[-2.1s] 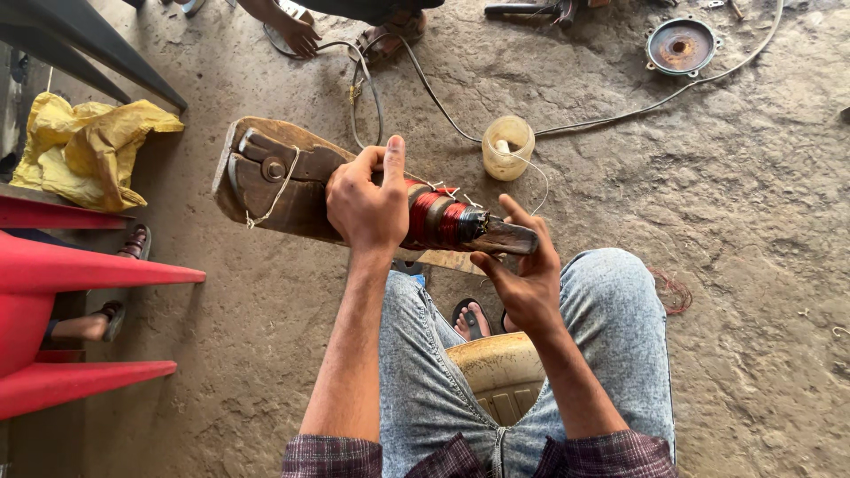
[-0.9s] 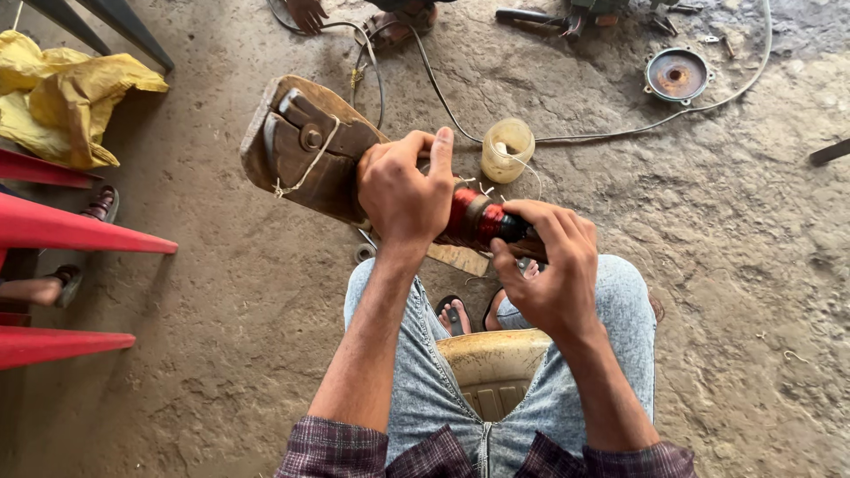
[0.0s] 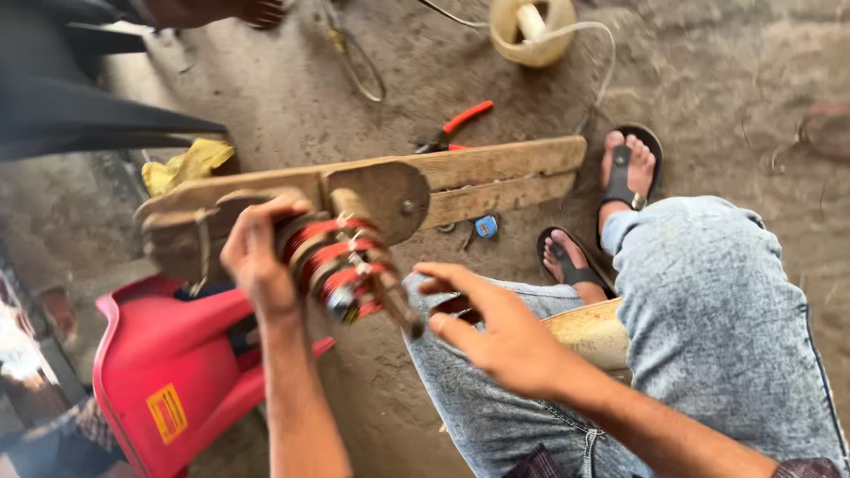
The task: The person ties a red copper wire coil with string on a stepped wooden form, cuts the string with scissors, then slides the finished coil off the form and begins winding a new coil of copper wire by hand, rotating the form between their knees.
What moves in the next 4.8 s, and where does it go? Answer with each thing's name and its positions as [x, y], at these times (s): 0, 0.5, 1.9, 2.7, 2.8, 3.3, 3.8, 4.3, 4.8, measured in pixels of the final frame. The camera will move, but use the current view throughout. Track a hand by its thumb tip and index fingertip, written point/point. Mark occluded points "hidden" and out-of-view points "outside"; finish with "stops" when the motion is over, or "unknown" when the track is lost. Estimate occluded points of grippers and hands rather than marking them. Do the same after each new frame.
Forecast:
stepped wooden winding form: [272, 239] [290, 242] [283, 285] [308, 319] [313, 329] [327, 320] [326, 329] [312, 326] [326, 307]
red copper wire coil: [336, 263] [340, 287] [380, 298] [433, 369] [432, 371] [437, 335] [458, 378] [401, 385] [401, 353]
left hand: [252, 212]/[290, 210] [239, 244]/[285, 238] [293, 238]/[321, 237] [337, 295]/[352, 267] [332, 296]/[350, 265] [361, 282]/[375, 278] [365, 297]/[383, 276] [325, 393]/[324, 363] [400, 383]/[387, 334]
right hand: [438, 324]/[422, 272] [427, 323]/[406, 279] [503, 336]/[497, 333] [824, 384]/outside [818, 389]/[848, 394] outside outside [436, 411]/[418, 291] [413, 406]/[400, 292]

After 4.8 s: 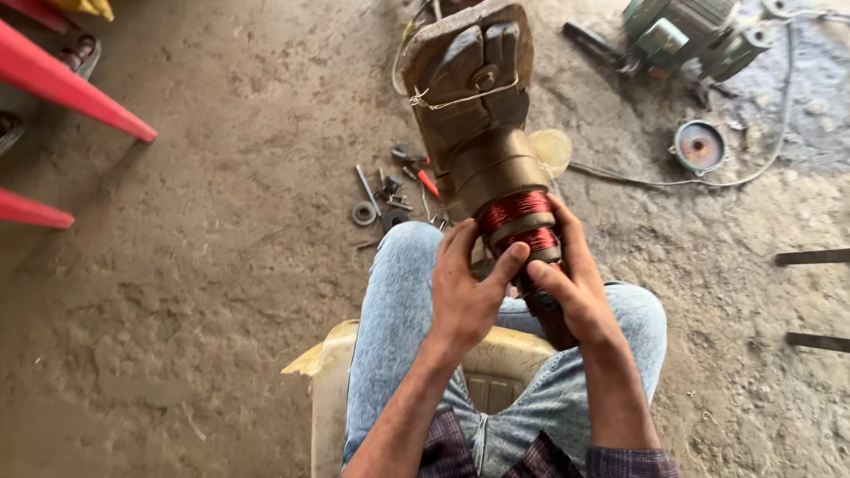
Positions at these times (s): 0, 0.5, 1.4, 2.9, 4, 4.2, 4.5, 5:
stepped wooden winding form: [494, 162] [532, 165] [539, 165] [541, 155] [539, 138] [539, 146] [537, 154] [534, 184]
red copper wire coil: [523, 235] [543, 244] [553, 246] [549, 256] [552, 265] [552, 270] [552, 288] [551, 327]
left hand: [521, 250]/[483, 222] [540, 266]/[508, 227] [549, 276]/[523, 228] [557, 304]/[524, 243] [559, 294]/[532, 259] [556, 292]/[530, 262] [553, 311]/[527, 276] [532, 346]/[526, 312]
right hand: [536, 268]/[550, 200] [548, 283]/[575, 219] [562, 282]/[578, 220] [569, 258]/[569, 242] [579, 269]/[568, 255] [575, 271]/[568, 257] [571, 303]/[569, 274] [567, 348]/[568, 310]

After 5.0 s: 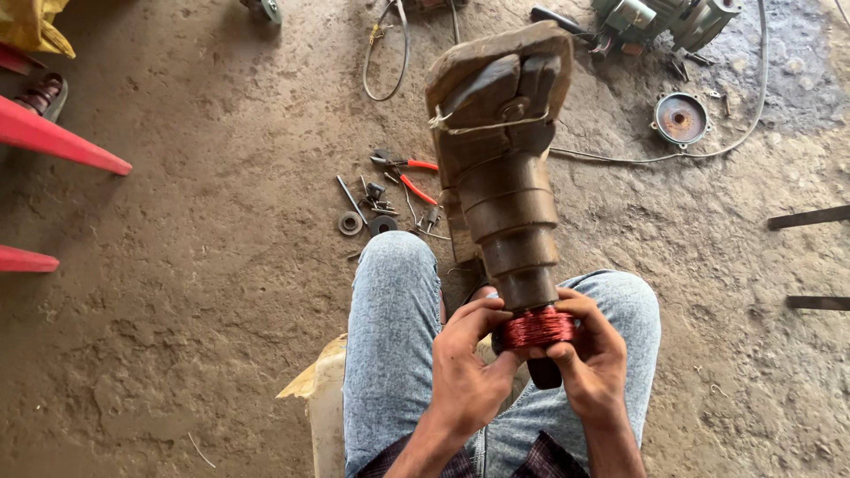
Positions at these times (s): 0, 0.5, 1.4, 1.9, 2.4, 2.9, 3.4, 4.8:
stepped wooden winding form: [505, 183] [491, 195] [467, 210] [498, 208] [474, 215] [501, 208] [496, 200] [493, 205]
red copper wire coil: [537, 328] [538, 341] [528, 353] [540, 360] [536, 359] [531, 357] [529, 353] [551, 348]
left hand: [519, 350]/[509, 315] [520, 359]/[507, 332] [525, 370]/[507, 347] [532, 380]/[523, 344] [528, 378]/[518, 346] [523, 372]/[501, 337] [517, 368]/[503, 341] [550, 362]/[525, 330]
right hand: [554, 349]/[554, 308] [551, 359]/[555, 318] [537, 366]/[543, 332] [547, 378]/[556, 336] [542, 376]/[545, 336] [543, 378]/[554, 337] [541, 367]/[555, 331] [601, 338]/[579, 311]

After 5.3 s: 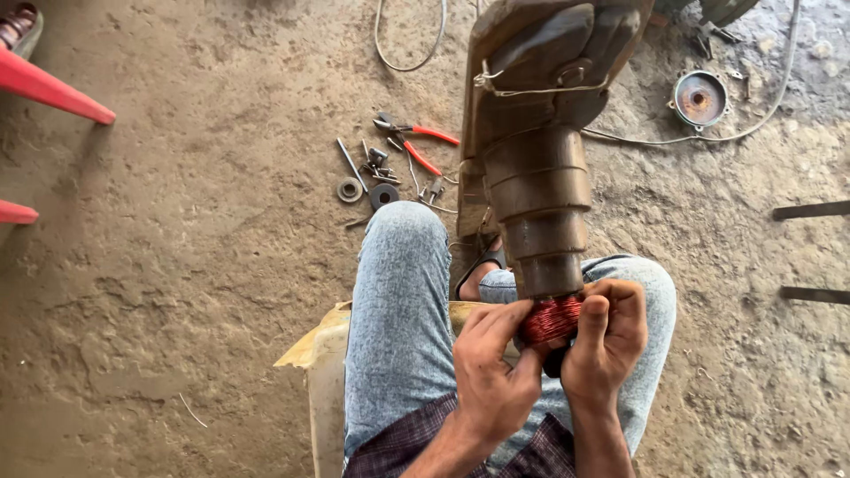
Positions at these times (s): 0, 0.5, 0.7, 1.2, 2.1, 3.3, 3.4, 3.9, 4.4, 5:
stepped wooden winding form: [534, 157] [513, 150] [521, 150] [500, 151] [484, 161] [498, 173] [499, 173] [490, 168] [516, 172] [496, 175]
red copper wire coil: [552, 320] [533, 315] [542, 318] [529, 314] [535, 316] [551, 332] [553, 334] [535, 335] stops
left hand: [539, 339]/[532, 300] [521, 333]/[515, 294] [530, 335]/[515, 295] [508, 331]/[495, 307] [515, 335]/[505, 311] [529, 346]/[528, 316] [530, 348]/[526, 313] [522, 349]/[504, 315] [522, 354]/[508, 326] [518, 354]/[510, 317]
right hand: [595, 305]/[591, 295] [553, 297]/[564, 291] [560, 299]/[572, 293] [523, 307]/[551, 289] [529, 309]/[546, 292] [536, 327]/[548, 311] [537, 330]/[549, 309] [541, 360]/[549, 308] [546, 358]/[557, 318] [542, 357]/[549, 316]

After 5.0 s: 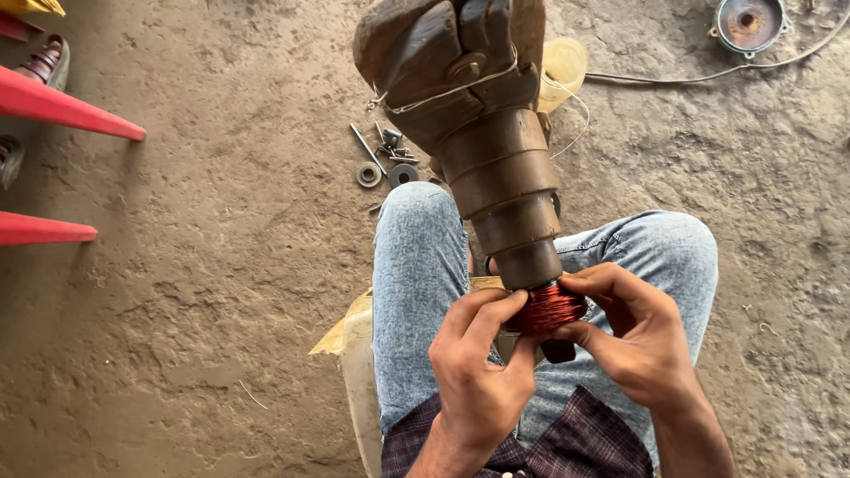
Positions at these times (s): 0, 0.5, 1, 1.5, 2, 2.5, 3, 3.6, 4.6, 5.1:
stepped wooden winding form: [494, 143] [507, 132] [515, 132] [511, 140] [517, 148] [510, 157] [489, 151] [520, 144] [483, 153] [514, 152]
red copper wire coil: [547, 309] [552, 306] [556, 305] [561, 311] [557, 323] [552, 326] [544, 320] [564, 319] [558, 317] [557, 324]
left hand: [532, 329]/[519, 293] [534, 332]/[529, 284] [529, 325]/[537, 292] [538, 340]/[547, 289] [531, 341]/[544, 310] [540, 345]/[516, 310] [520, 342]/[505, 315] [550, 336]/[522, 290] [537, 340]/[518, 298] [530, 344]/[525, 312]
right hand: [562, 329]/[567, 287] [561, 331]/[570, 284] [562, 323]/[567, 292] [567, 331]/[569, 289] [563, 340]/[567, 311] [566, 344]/[573, 298] [562, 333]/[563, 304] [580, 331]/[592, 292] [574, 336]/[564, 291] [576, 342]/[569, 307]

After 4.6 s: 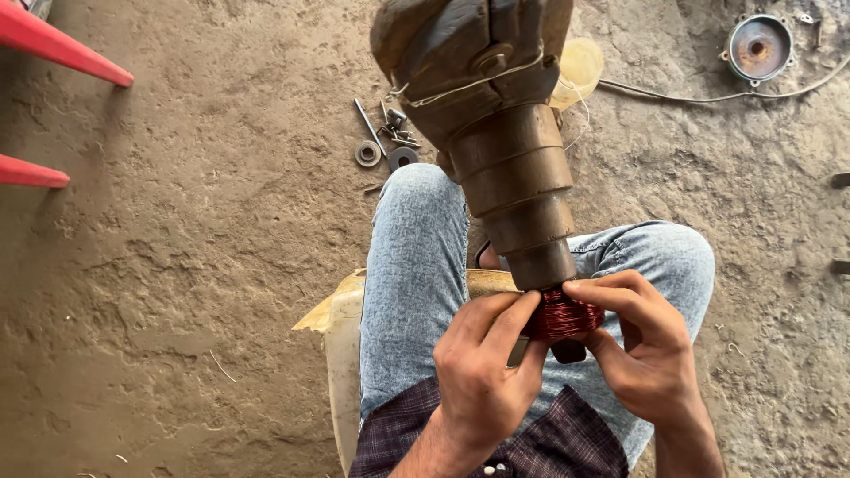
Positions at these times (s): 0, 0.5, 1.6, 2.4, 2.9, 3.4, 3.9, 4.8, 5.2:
stepped wooden winding form: [507, 139] [540, 142] [543, 138] [513, 139] [513, 147] [509, 155] [502, 154] [501, 156] [500, 147]
red copper wire coil: [564, 316] [562, 323] [581, 318] [561, 322] [554, 329] [537, 335] [520, 335] [510, 334] [512, 326]
left hand: [542, 337]/[531, 292] [535, 340]/[535, 307] [552, 342]/[568, 293] [543, 340]/[545, 302] [534, 344]/[537, 320] [526, 352]/[510, 312] [501, 343]/[485, 313] [496, 340]/[484, 313] [498, 336]/[480, 304]
right hand: [575, 337]/[572, 290] [575, 343]/[575, 307] [583, 341]/[592, 293] [558, 350]/[579, 303] [562, 350]/[571, 314] [553, 356]/[562, 314] [541, 346]/[557, 322] [535, 348]/[548, 327] [528, 348]/[539, 306]

